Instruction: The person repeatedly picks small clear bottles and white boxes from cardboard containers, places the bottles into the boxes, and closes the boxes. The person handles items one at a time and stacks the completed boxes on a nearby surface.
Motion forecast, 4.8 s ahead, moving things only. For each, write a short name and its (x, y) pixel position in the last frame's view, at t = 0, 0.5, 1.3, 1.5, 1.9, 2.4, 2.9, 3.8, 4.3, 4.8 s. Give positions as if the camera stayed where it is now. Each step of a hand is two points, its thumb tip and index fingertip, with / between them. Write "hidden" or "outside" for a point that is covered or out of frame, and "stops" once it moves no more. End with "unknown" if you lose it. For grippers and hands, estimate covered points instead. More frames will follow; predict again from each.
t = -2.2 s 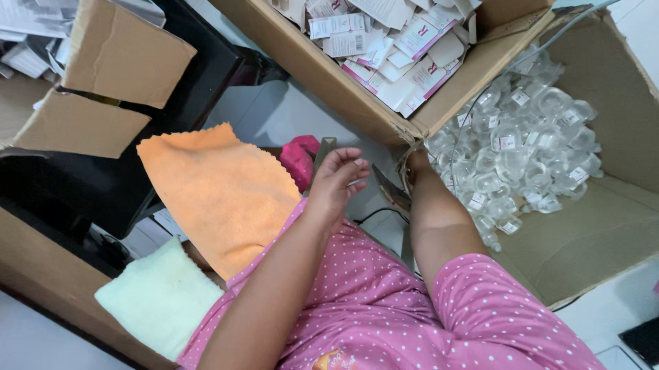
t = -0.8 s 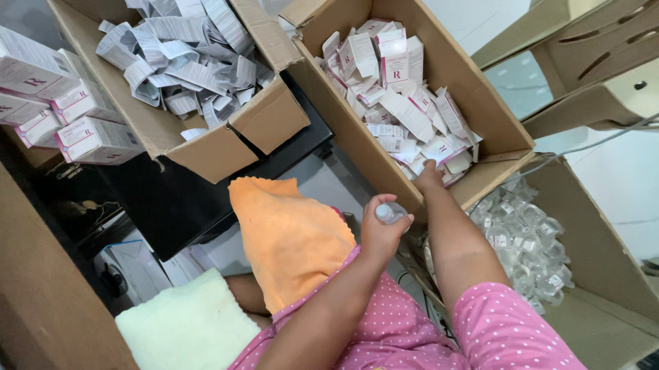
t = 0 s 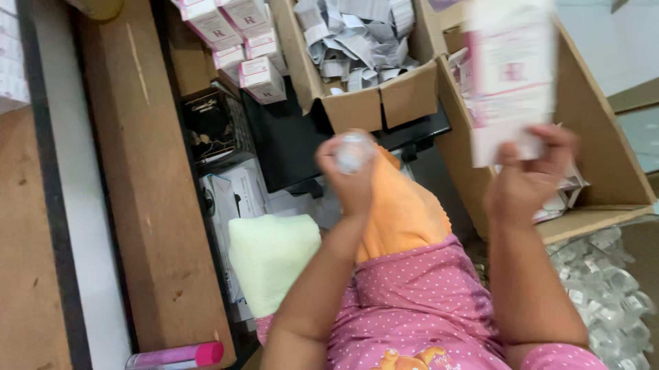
small clear plastic bottle: (351, 154) (276, 166) hidden hidden hidden hidden (262, 180) (267, 173) (309, 157) (311, 155)
white and pink Rx carton: (512, 77) (293, 131) (270, 188) (283, 189) (282, 186) (290, 188) (314, 179) (233, 199) (274, 156) (272, 152)
left hand: (375, 154)/(338, 143) (290, 163)/(257, 160) (255, 213)/(248, 185) (270, 219)/(257, 180) (271, 220)/(262, 181) (293, 218)/(266, 183) (318, 207)/(283, 187) (247, 197)/(192, 223) (295, 157)/(249, 159) (290, 168)/(256, 159)
right hand: (502, 144)/(528, 138) (318, 160)/(310, 150) (310, 239)/(312, 220) (320, 232)/(307, 215) (315, 219)/(305, 212) (321, 211)/(322, 203) (320, 220)/(317, 205) (274, 185)/(252, 147) (318, 157)/(304, 147) (363, 92)/(369, 82)

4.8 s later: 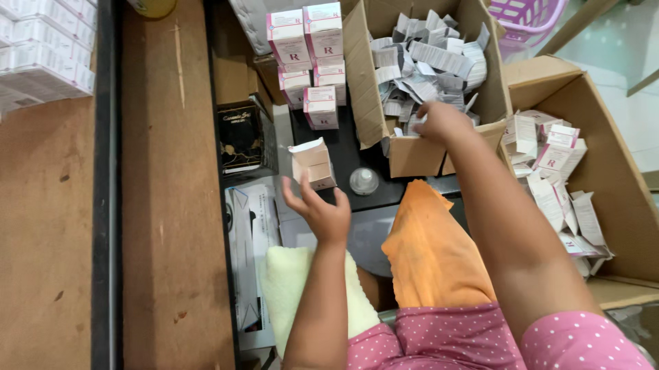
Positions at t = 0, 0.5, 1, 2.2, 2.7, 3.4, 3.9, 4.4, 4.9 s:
small clear plastic bottle: (364, 182) (361, 181) (377, 202) (368, 207) (365, 206) (372, 214) (368, 221) (278, 177) (293, 177)
white and pink Rx carton: (313, 165) (313, 165) (313, 165) (313, 165) (313, 165) (313, 165) (313, 165) (300, 187) (327, 162)
folded paper leaflet: (418, 121) (443, 115) (395, 148) (362, 215) (363, 215) (373, 224) (368, 230) (279, 186) hidden
left hand: (336, 189)/(307, 174) (380, 193)/(340, 172) (388, 218)/(365, 190) (372, 223)/(351, 204) (364, 241)/(347, 213) (369, 248)/(353, 220) (354, 283)/(356, 269) (298, 190)/(275, 186) (297, 183)/(306, 183)
right hand: (414, 128)/(420, 119) (448, 131)/(466, 128) (409, 171)/(407, 143) (361, 212)/(362, 200) (367, 220)/(372, 189) (367, 227)/(378, 194) (370, 239)/(373, 207) (274, 193)/(285, 161) (296, 191)/(296, 156)

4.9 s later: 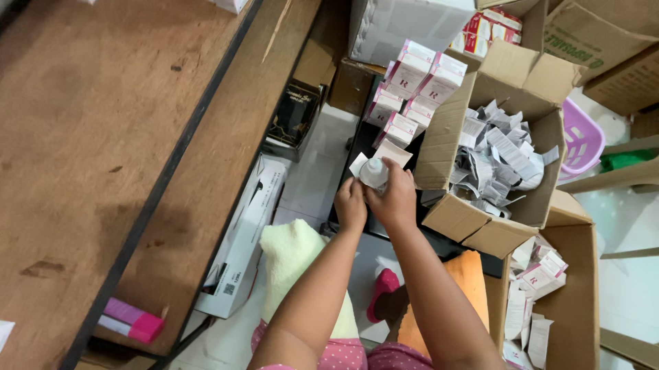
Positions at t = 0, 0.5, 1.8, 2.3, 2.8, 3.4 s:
small clear plastic bottle: (374, 174) (376, 180) (372, 191) hidden hidden hidden
white and pink Rx carton: (376, 173) (377, 177) (375, 187) (379, 185) (373, 194) (362, 174)
left hand: (357, 180)/(361, 183) (359, 185)/(356, 188) (362, 191)/(356, 172) (372, 197)/(370, 189) (358, 195)/(359, 185) (356, 186)/(350, 179)
right hand: (367, 186)/(385, 158) (374, 195)/(383, 167) (374, 193)/(385, 178) (391, 185)/(403, 168) (376, 204)/(378, 194) (364, 191)/(363, 180)

